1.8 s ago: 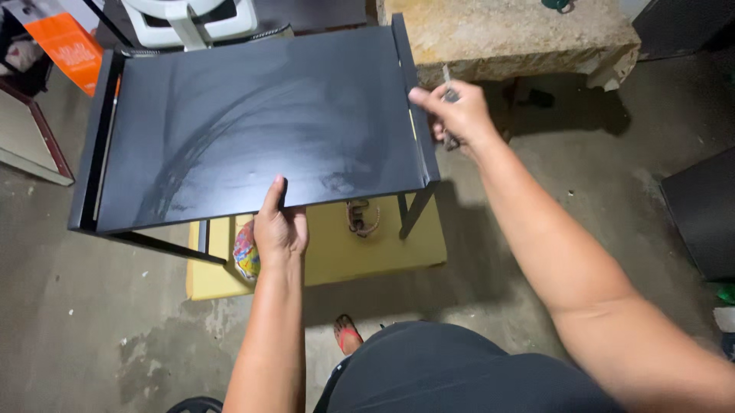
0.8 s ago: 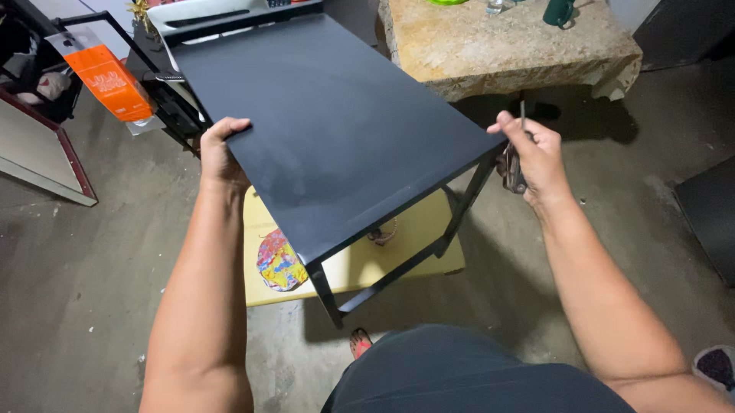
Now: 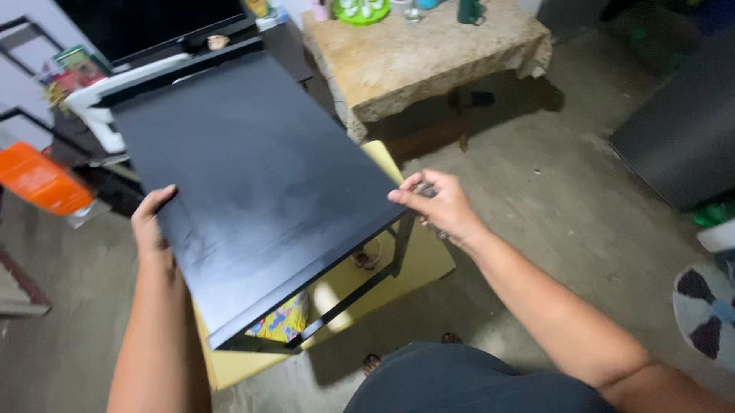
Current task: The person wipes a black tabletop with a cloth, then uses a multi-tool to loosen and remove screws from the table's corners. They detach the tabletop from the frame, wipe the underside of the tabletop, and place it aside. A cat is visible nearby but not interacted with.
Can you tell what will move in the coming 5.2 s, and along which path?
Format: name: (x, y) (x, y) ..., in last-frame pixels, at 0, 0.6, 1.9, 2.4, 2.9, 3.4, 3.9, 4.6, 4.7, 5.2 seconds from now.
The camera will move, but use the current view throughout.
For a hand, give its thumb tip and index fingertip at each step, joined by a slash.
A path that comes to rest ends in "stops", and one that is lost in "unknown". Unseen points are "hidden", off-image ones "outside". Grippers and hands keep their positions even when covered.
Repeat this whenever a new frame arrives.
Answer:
small black table with metal frame: (247, 184) (262, 185) (252, 204) (249, 195) (270, 182) (333, 172) stops
folding hex key multi-tool: (430, 206) (447, 161) (424, 159) (433, 156) (445, 122) (487, 168) (482, 178) (477, 180) (472, 183) (468, 188)
left hand: (171, 188)/(179, 186) (199, 217)/(212, 207) (279, 251)/(281, 249) (327, 243)/(336, 229) (390, 215)/(382, 225) (431, 223)/(406, 227) (437, 228)/(402, 236) (406, 221)/(405, 210) stops
right hand: (397, 196)/(404, 193) (418, 139)/(425, 145) (397, 133)/(389, 141) (421, 122)/(405, 140) (418, 107)/(419, 122) (462, 169)/(463, 189) (467, 176)/(459, 198) (457, 178)/(447, 197) (454, 180)/(444, 199) (448, 184)/(438, 203)

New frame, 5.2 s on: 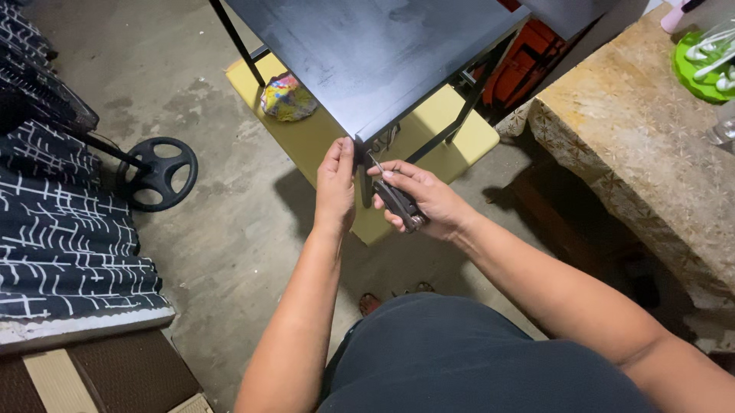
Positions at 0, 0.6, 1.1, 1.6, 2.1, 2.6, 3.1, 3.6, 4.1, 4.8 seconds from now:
folding hex key multi-tool: (399, 203) (403, 206) (427, 206) (443, 207) (426, 204) (421, 202) (421, 205) (419, 204) (413, 189) (420, 190)
left hand: (345, 142)/(363, 142) (353, 156)/(360, 154) (395, 177)/(404, 185) (414, 170)/(419, 171) (348, 177)/(357, 179) (356, 162)/(365, 156) (360, 165)/(366, 159) (361, 166)/(366, 161) (362, 166)/(368, 160) (404, 176)/(411, 194)
right hand: (391, 173)/(372, 172) (387, 176)/(382, 189) (408, 202)/(411, 192) (431, 180)/(424, 197) (425, 180)/(393, 195) (420, 173)/(388, 185) (420, 176)/(390, 188) (416, 177)/(392, 187) (404, 193)/(403, 176) (418, 202)/(425, 161)

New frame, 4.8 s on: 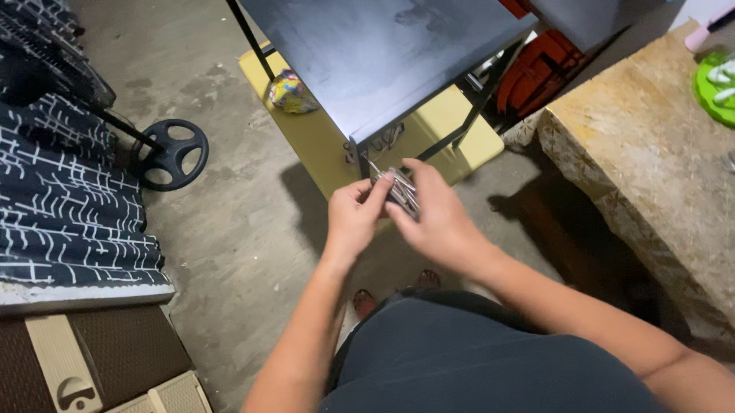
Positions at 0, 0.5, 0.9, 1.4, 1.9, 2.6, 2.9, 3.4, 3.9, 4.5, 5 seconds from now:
left hand: (388, 177)/(396, 195) (376, 184)/(393, 191) (374, 168)/(389, 187) (383, 181)/(393, 168) (376, 175)/(385, 167) (370, 173)/(371, 166) (340, 147)/(348, 141) (343, 146)/(354, 138) (343, 146)/(351, 143) (348, 149)/(353, 147) (354, 148)/(361, 148)
right hand: (397, 203)/(408, 164) (415, 184)/(385, 205) (388, 206)/(399, 185) (417, 182)/(381, 198) (389, 209)/(405, 186) (417, 180)/(390, 189) (407, 186)/(390, 195) (394, 173)/(375, 184) (401, 174)/(373, 184) (404, 177)/(375, 185) (407, 177)/(379, 183)

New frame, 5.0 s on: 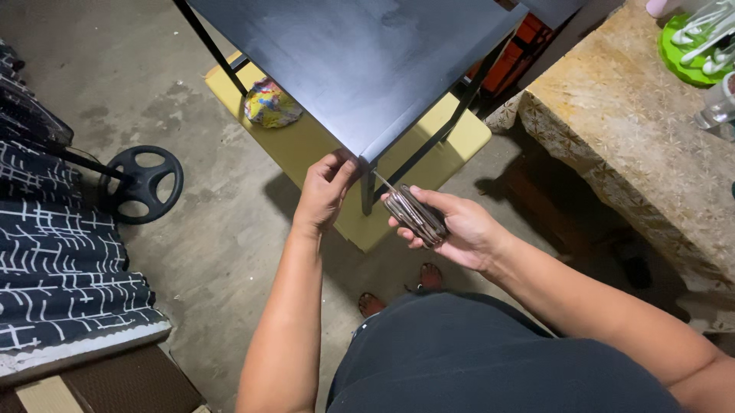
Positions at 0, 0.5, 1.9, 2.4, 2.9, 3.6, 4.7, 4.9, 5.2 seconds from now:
folding hex key multi-tool: (415, 215) (410, 216) (411, 212) (414, 215) (470, 175) (551, 91) (552, 49) (543, 56) (554, 61)
left hand: (353, 163)/(359, 161) (349, 160)/(358, 160) (346, 157)/(356, 157) (339, 160)/(350, 156) (410, 176)/(420, 181) (473, 84)/(473, 88) (473, 54)/(455, 59) (473, 52)/(455, 57) (478, 48)/(459, 50)
right hand: (418, 188)/(388, 198) (414, 187)/(386, 197) (390, 204)/(394, 203) (396, 206)/(397, 207) (481, 145)/(449, 159) (557, 67)/(522, 83) (536, 55)/(552, 28) (527, 65)/(542, 50) (552, 33)/(529, 55)

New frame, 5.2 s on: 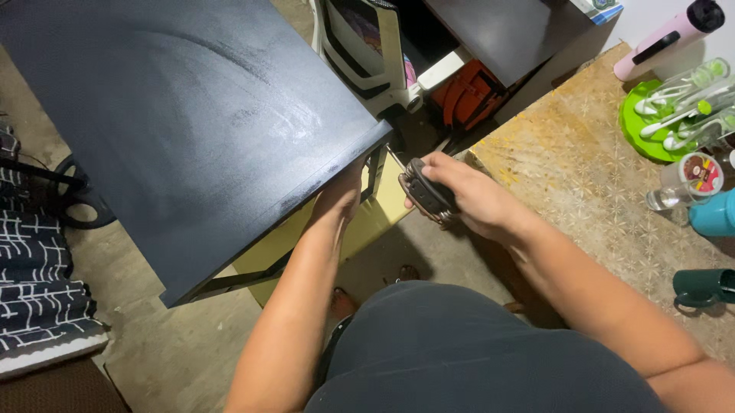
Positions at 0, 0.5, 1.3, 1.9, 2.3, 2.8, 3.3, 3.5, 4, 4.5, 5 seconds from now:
folding hex key multi-tool: (428, 190) (422, 181) (427, 190) (422, 188) (423, 189) (419, 211) (335, 286) (211, 363) outside outside outside
left hand: (366, 147)/(362, 133) (367, 145)/(364, 130) (372, 142)/(369, 134) (366, 146)/(366, 139) (365, 147)/(365, 140) (353, 162)/(359, 148) (276, 248)/(314, 232) (105, 331)/(161, 283) outside outside outside
right hand: (423, 163)/(407, 175) (400, 198)/(409, 178) (411, 195)/(413, 177) (420, 203)/(425, 158) (406, 201)/(419, 167) (405, 228)/(408, 192) (324, 283)/(286, 260) (189, 356)/(162, 333) outside outside outside

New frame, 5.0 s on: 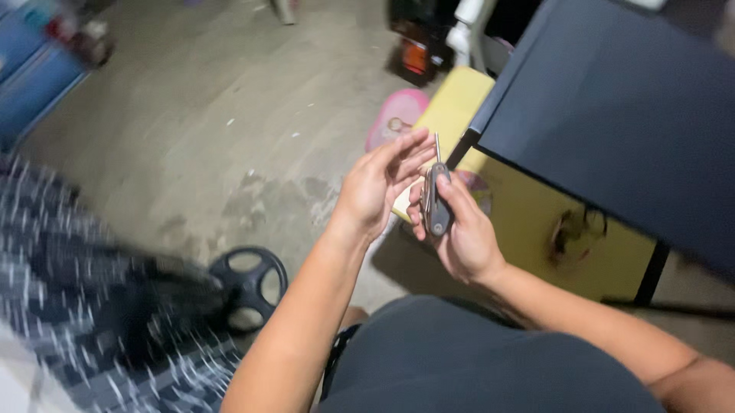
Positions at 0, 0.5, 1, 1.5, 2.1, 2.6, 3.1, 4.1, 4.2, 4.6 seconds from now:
folding hex key multi-tool: (436, 197) (422, 123) (403, 113) (390, 56) (405, 55) (411, 56) (415, 58) (413, 80) (416, 83) (426, 81)
left hand: (397, 140)/(424, 134) (451, 75)/(470, 94) (466, 99)/(466, 115) (473, 128)/(467, 137) (490, 116)/(490, 133) (492, 122)/(490, 134) (495, 135)/(489, 142) (490, 141)/(490, 150) (489, 142)/(491, 151) (489, 144)/(483, 152)
right hand: (446, 180)/(428, 184) (437, 109)/(427, 105) (414, 99)/(417, 99) (405, 51)/(414, 59) (417, 52)/(425, 52) (422, 53)/(431, 52) (426, 57)/(438, 57) (427, 81)/(434, 79) (433, 77)/(433, 87) (426, 73)/(425, 90)

